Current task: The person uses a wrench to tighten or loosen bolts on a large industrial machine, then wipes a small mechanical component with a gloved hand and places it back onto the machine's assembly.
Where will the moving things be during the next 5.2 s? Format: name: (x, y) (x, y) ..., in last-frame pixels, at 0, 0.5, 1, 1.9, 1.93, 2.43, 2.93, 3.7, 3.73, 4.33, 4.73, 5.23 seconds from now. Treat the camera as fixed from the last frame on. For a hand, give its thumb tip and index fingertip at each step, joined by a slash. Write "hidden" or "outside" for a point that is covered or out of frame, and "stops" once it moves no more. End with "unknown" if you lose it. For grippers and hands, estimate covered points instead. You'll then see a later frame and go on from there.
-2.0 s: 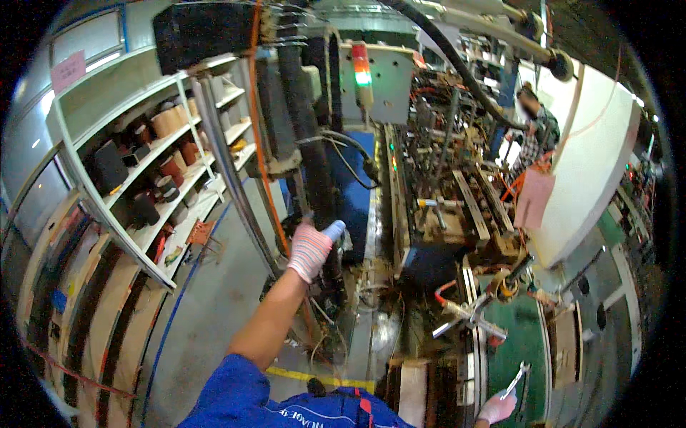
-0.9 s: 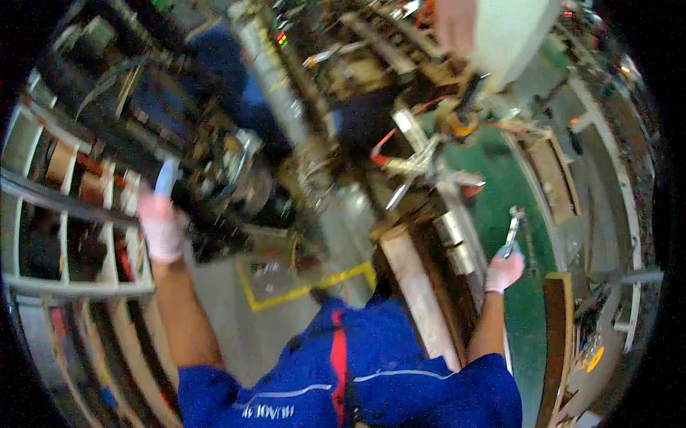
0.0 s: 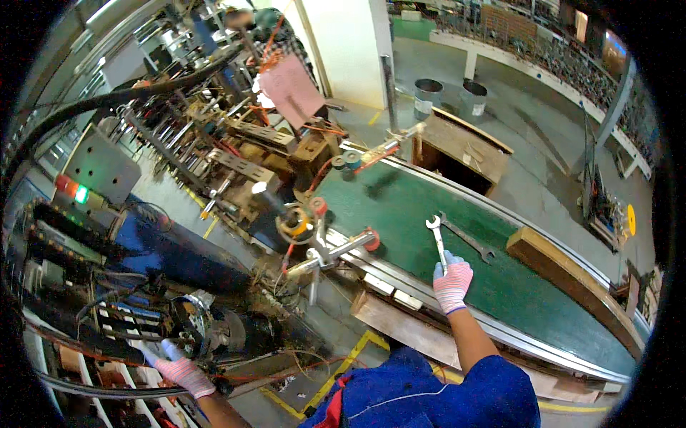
steel open-end wrench: (439, 243) (495, 229) (484, 242) (482, 227) (482, 229) (307, 237) stops
thick grey cable with metal socket connector: (97, 311) (97, 311) (97, 311) (97, 311) (97, 311) (97, 311) (97, 311) (108, 303) (108, 302) (110, 303) (108, 295) (113, 301)
round plug with blue insert on thin cable: (112, 306) (112, 306) (112, 306) (112, 306) (112, 306) (112, 306) (112, 306) (118, 293) (117, 293) (120, 296) (122, 289) (123, 295)
left hand: (162, 339)/(141, 338) (257, 187)/(249, 175) (210, 232)/(198, 228) (283, 180)/(271, 198) (286, 178)/(273, 195) (237, 315)/(226, 294) (155, 353)/(142, 336) (124, 303)/(128, 307) (124, 303)/(128, 307) (122, 303)/(127, 302) (131, 302)/(122, 293) (124, 297)/(131, 301)
right hand: (440, 266)/(447, 252) (486, 277)/(490, 265) (483, 296)/(488, 287) (492, 265)/(497, 262) (494, 263)/(498, 260) (357, 290)/(354, 275) (148, 303)/(132, 272) (133, 312)/(134, 305) (133, 313)/(134, 304) (138, 312)/(135, 302) (137, 304)/(145, 301) (138, 314)/(145, 309)

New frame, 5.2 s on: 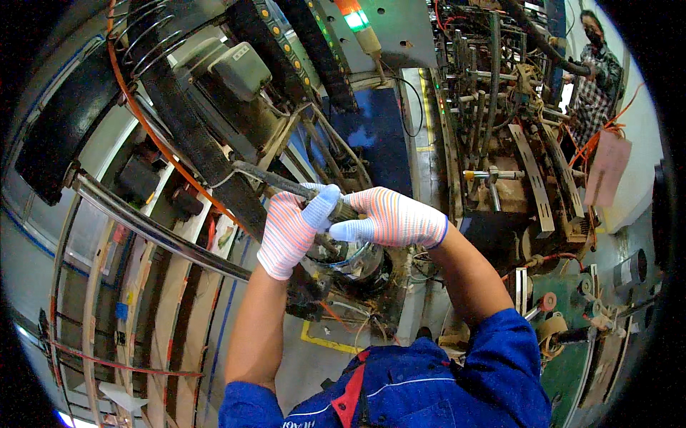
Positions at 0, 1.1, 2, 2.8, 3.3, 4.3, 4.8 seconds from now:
thick grey cable with metal socket connector: (316, 198) (316, 198) (313, 191) (308, 186) (305, 192) (309, 188) (307, 182)
left hand: (332, 197)/(332, 200) (345, 216)/(346, 195) (335, 206)/(344, 187) (324, 194)/(341, 186) (329, 206)/(343, 182) (327, 201)/(329, 177) (323, 190)/(325, 173)
right hand: (335, 238)/(339, 222) (343, 231)/(348, 211) (345, 227)/(355, 205) (343, 223)/(353, 201) stops

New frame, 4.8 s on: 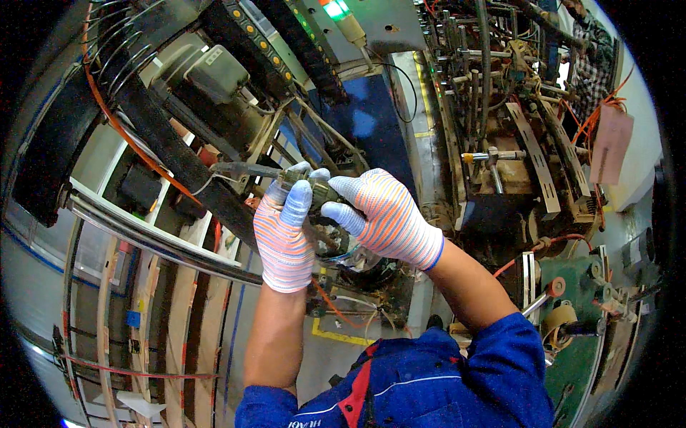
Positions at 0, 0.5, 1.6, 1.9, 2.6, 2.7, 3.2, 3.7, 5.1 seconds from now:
thick grey cable with metal socket connector: (289, 179) (290, 184) (287, 196) (288, 194) (294, 197) (294, 196) (291, 193) stops
round plug with blue insert on thin cable: (326, 196) (324, 197) (319, 207) (317, 207) (323, 205) stops
left hand: (303, 186)/(306, 168) (274, 186)/(311, 171) (297, 204)/(302, 184) (293, 206)/(307, 184) (293, 211)/(314, 180) (296, 208)/(312, 179) (304, 203)/(311, 180) (310, 208)/(313, 175) (312, 194)/(311, 183)
right hand: (324, 214)/(334, 190) (314, 222)/(326, 181) (309, 226)/(311, 199) (311, 224)/(304, 206) (319, 216)/(310, 213) (319, 217)/(313, 211) (320, 226)/(317, 192) (321, 224)/(324, 188) (320, 223)/(323, 192)

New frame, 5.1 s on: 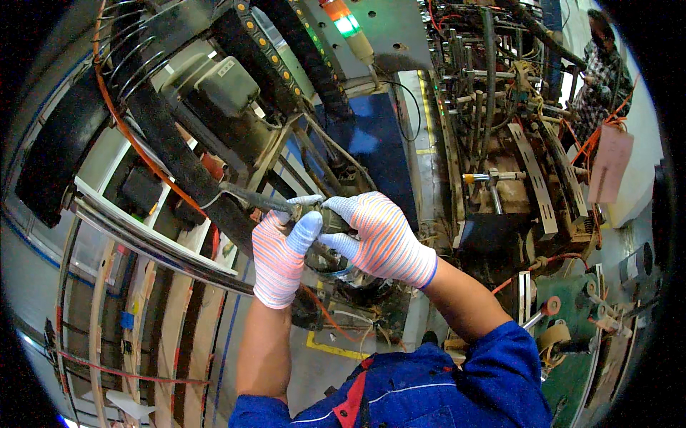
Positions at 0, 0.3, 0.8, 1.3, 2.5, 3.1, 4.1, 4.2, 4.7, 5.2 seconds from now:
round plug with blue insert on thin cable: (333, 221) (349, 211) (365, 232) (366, 237) (371, 246) (392, 233) (422, 294) (415, 293) (417, 293) hidden
left hand: (320, 214)/(318, 201) (294, 201)/(312, 200) (293, 219)/(312, 197) (356, 248)/(336, 223) (375, 271)/(348, 227) (266, 261)/(239, 246) (301, 262)/(280, 242) (299, 269)/(279, 251) (278, 267)/(263, 252) (266, 280)/(252, 264)
right hand: (325, 241)/(330, 211) (344, 229)/(351, 191) (352, 258)/(350, 214) (357, 260)/(361, 213) (385, 250)/(378, 233) (401, 239)/(397, 215) (420, 303)/(428, 288) (414, 304)/(421, 289) (415, 302)/(421, 288) (398, 295)/(401, 280)

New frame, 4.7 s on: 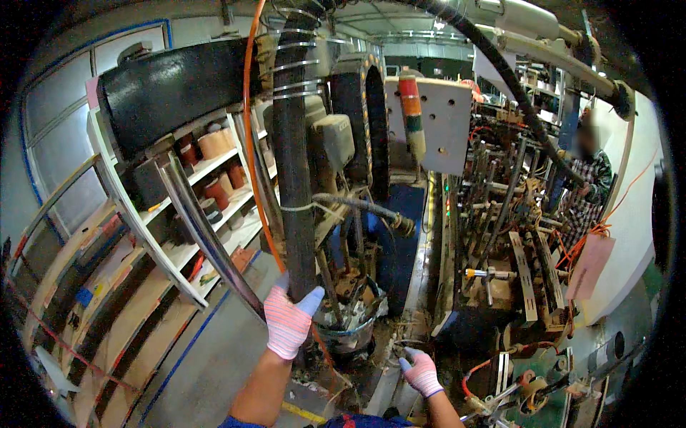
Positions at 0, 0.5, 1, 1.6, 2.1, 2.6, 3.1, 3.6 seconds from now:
left hand: (321, 293)/(308, 279) (312, 300)/(297, 286) (313, 302)/(300, 285) (318, 304)/(306, 287) (322, 302)/(309, 293) (296, 318)/(285, 296) (283, 408)/(288, 396) (186, 417)/(192, 418)
right hand: (400, 361)/(406, 351) (391, 349)/(395, 338) (389, 350)/(390, 336) (387, 363)/(389, 349) (378, 364)/(379, 352) (375, 379)/(376, 367) (349, 407)/(355, 402) (254, 406)/(260, 402)

